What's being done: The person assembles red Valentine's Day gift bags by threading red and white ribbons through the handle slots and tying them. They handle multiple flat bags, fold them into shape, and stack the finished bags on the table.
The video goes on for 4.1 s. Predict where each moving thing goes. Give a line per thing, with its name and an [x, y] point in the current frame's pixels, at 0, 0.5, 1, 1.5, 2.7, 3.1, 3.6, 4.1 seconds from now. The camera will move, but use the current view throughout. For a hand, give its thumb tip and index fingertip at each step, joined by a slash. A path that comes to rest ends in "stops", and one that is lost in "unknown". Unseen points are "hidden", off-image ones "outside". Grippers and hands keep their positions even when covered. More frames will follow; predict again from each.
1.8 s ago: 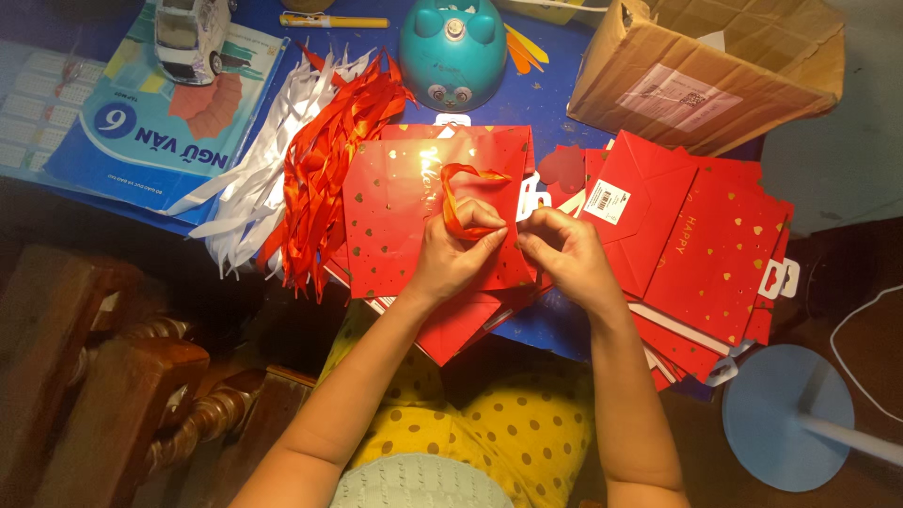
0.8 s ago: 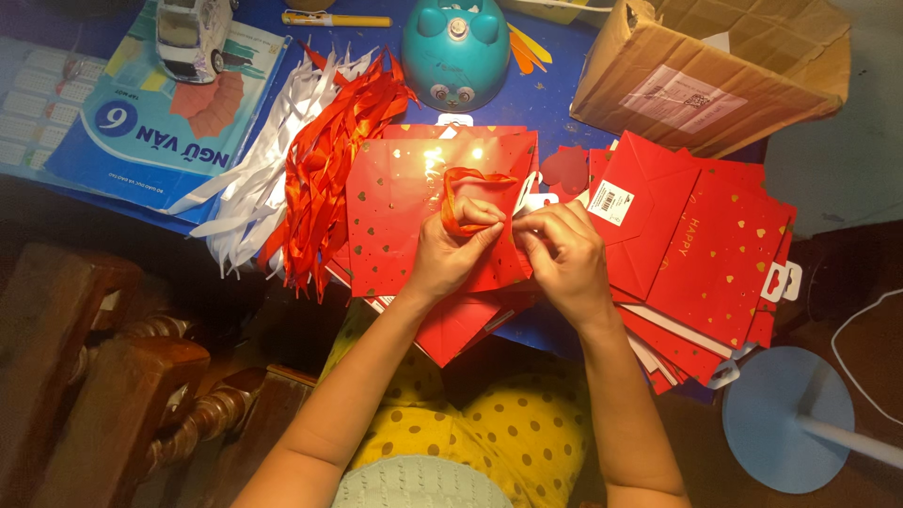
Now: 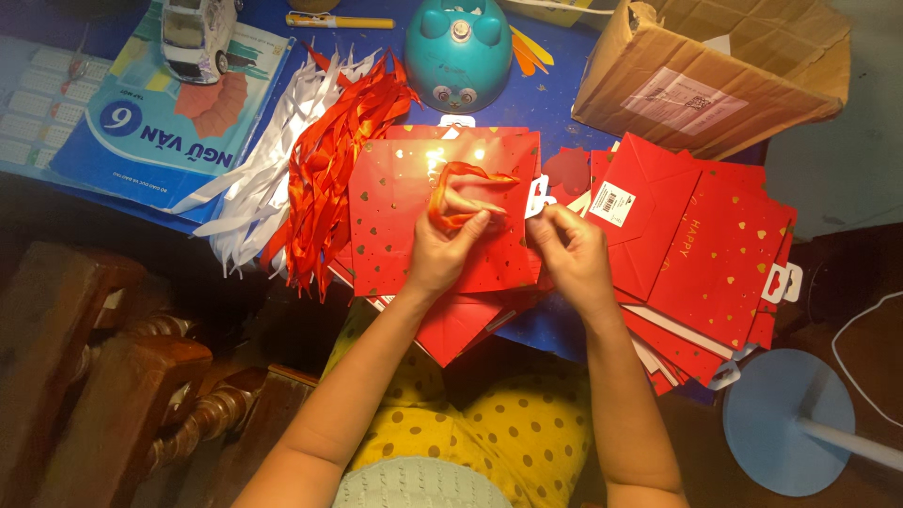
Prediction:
red Valentine's gift bag with gold hearts: [444, 214] [442, 237] [445, 235] [445, 234] [439, 242] stops
red ribbon handle: [439, 200] [472, 190] [483, 190] [463, 166] [542, 213] [481, 370] [382, 153] [316, 106]
left hand: [485, 211]/[479, 208] [504, 202]/[505, 160] [511, 211]/[506, 198] [475, 189]/[477, 197] [431, 247]/[450, 260] [408, 459]/[436, 462] [396, 179]/[402, 163] [327, 120]/[334, 109]
right hand: [533, 217]/[527, 229] [529, 234]/[536, 231] [531, 221]/[538, 227] [534, 218]/[544, 234] [661, 186]/[650, 185] [566, 221]/[554, 219] stops

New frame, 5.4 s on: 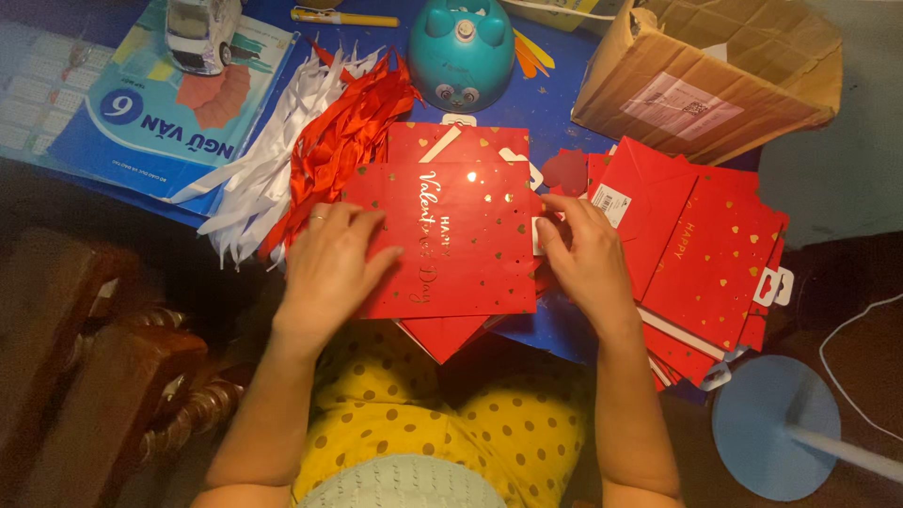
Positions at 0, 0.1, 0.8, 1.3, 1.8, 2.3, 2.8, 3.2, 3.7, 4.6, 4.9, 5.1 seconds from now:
red Valentine's gift bag with gold hearts: [439, 240] [439, 239] [448, 232] [679, 245] stops
red ribbon handle: hidden hidden hidden [507, 189] [507, 189] [507, 189] [507, 189] [510, 198] [515, 207] [500, 187] [506, 198] [517, 221]
left hand: [396, 252]/[376, 211] [426, 272]/[406, 213] [523, 319]/[502, 238] [551, 305]/[544, 234] [524, 287]/[518, 227] [507, 316]/[510, 252] [498, 289]/[504, 250] [514, 234]/[505, 223] [515, 222]/[503, 220] [480, 187]/[482, 193] [486, 199]/[496, 215] [499, 239]/[491, 256]
right hand: [540, 221]/[544, 199] [530, 227]/[534, 206] [535, 233]/[534, 195] [834, 255]/[864, 224] [531, 233]/[544, 203] [535, 231]/[541, 213] [526, 237]/[532, 226] [528, 242]/[531, 231] [525, 246]/[536, 236] [524, 232]/[528, 212] stops

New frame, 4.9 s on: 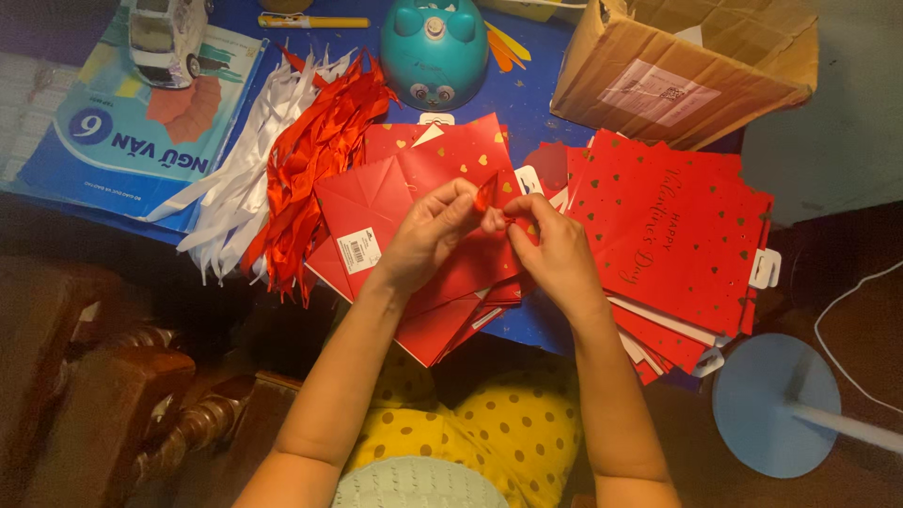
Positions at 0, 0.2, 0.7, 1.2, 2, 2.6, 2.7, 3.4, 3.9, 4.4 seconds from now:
red ribbon handle: [487, 196] [498, 219] [497, 184] [495, 193] [495, 193] [497, 196] [497, 195] [497, 199] [495, 207] [464, 309]
left hand: [469, 197]/[480, 213] [484, 237]/[478, 254] [523, 238]/[517, 199] [504, 226]/[498, 219] [492, 217]/[486, 213] [502, 230]/[492, 224] [502, 230]/[492, 224] [503, 232]/[492, 226] [487, 219]/[480, 219] [494, 196]/[475, 166]
right hand: [512, 226]/[515, 207] [508, 224]/[515, 207] [532, 214]/[532, 180] [528, 222]/[516, 222] [517, 233]/[515, 214] [520, 240]/[518, 234] [519, 239]/[518, 233] [527, 234]/[522, 229] [528, 218]/[526, 216] [511, 231]/[513, 225]

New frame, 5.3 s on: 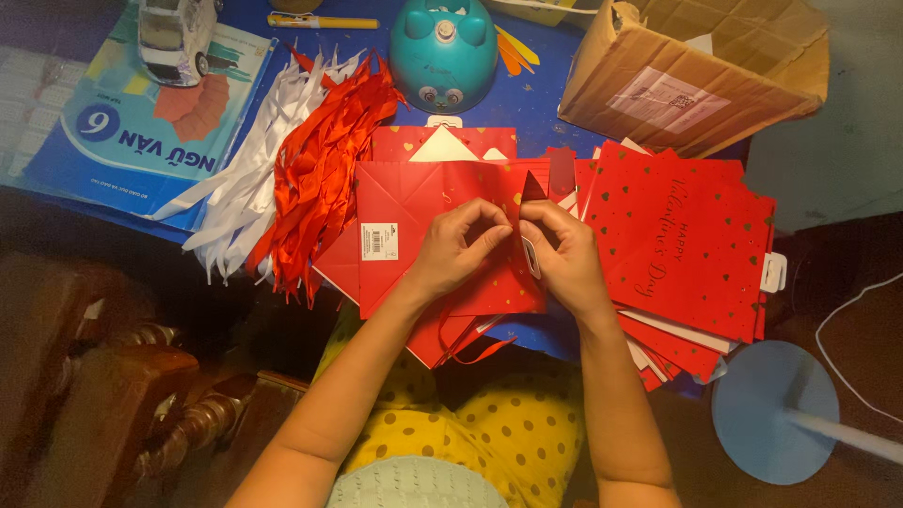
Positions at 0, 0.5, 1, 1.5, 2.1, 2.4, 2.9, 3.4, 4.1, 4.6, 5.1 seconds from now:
red Valentine's gift bag with gold hearts: [449, 238] [449, 238] [448, 238] [451, 238] [476, 134] [429, 200] [428, 200] [424, 198] [419, 202] [419, 226] [429, 232]
red ribbon handle: [454, 330] [452, 327] [451, 327] [450, 316] [476, 275] [444, 255] [452, 330] [460, 329] [452, 335] [465, 302] [480, 318]
red ribbon handle: hidden hidden hidden hidden hidden [503, 229] [503, 229] [505, 235] [512, 223] [505, 216] [503, 193]
left hand: [507, 230]/[502, 223] [504, 228]/[498, 224] [505, 226]/[500, 213] [488, 210]/[485, 211] [491, 269]/[473, 265] [485, 230]/[480, 221] [478, 212]/[491, 209] [509, 251]/[492, 234] [505, 231]/[510, 237] [477, 215]/[489, 209] [502, 244]/[505, 219]
right hand: [523, 226]/[515, 219] [521, 225]/[519, 225] [524, 227]/[519, 218] [540, 207]/[528, 213] [555, 243]/[558, 223] [531, 259]/[508, 240] [544, 230]/[536, 215] [527, 230]/[520, 213] [500, 254]/[505, 235] [506, 246]/[501, 238] [518, 234]/[512, 221]

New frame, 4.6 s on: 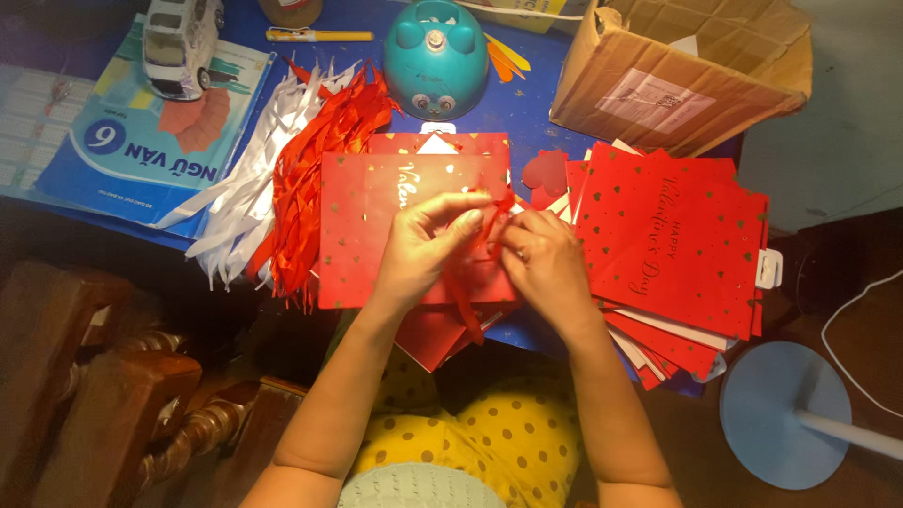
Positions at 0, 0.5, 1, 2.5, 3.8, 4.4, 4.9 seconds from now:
red Valentine's gift bag with gold hearts: [416, 230] [425, 236] [430, 236] [429, 236] [429, 235] [436, 235] [439, 234]
red ribbon handle: [463, 303] [479, 320] [476, 313] [475, 306] [471, 297] [466, 298] [426, 273]
red ribbon handle: [497, 216] [497, 195] [490, 197] [482, 203] [473, 207] [463, 203] [420, 173]
left hand: [472, 217]/[484, 211] [499, 246]/[502, 221] [501, 227]/[494, 222] [498, 234]/[489, 229] [491, 235]/[477, 237] [451, 224]/[463, 203] [355, 173]/[365, 164]
right hand: [503, 248]/[498, 240] [514, 235]/[508, 223] [540, 218]/[537, 208] [506, 235]/[509, 228] [509, 244]/[508, 242] [526, 212]/[523, 197] [528, 213]/[526, 198]

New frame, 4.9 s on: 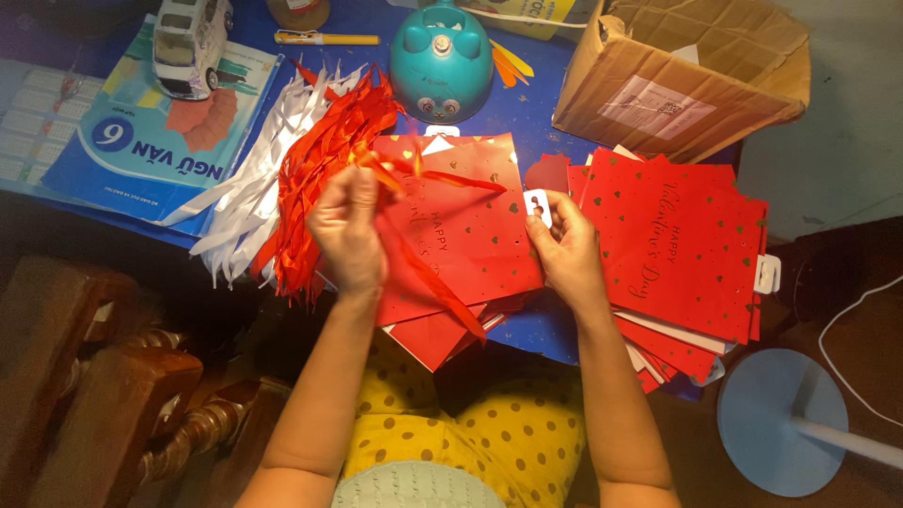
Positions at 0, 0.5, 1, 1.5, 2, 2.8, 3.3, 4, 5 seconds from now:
red Valentine's gift bag with gold hearts: [442, 236] [443, 235] [443, 235] [437, 235] [443, 247] [440, 252] [444, 251] [408, 261] [440, 255]
red ribbon handle: [427, 275] [288, 306] hidden hidden hidden hidden hidden hidden hidden
red ribbon handle: [423, 175] [442, 215] [442, 215] [495, 190] [394, 205] [413, 205] [414, 207] [435, 199] hidden
left hand: [359, 174]/[370, 166] [301, 219]/[293, 199] [395, 68]/[405, 35] [513, 196]/[508, 171] [485, 199]/[485, 196] [495, 211]/[501, 199] [494, 210]/[498, 203] [425, 198]/[419, 183] [461, 275]/[464, 251]
right hand: [530, 217]/[528, 202] [557, 205]/[573, 167] [517, 222]/[519, 197] [521, 221]/[520, 195] [538, 202]/[525, 190] [513, 215]/[516, 209] [518, 215]/[522, 212] [497, 218]/[490, 173] [460, 233]/[464, 168]

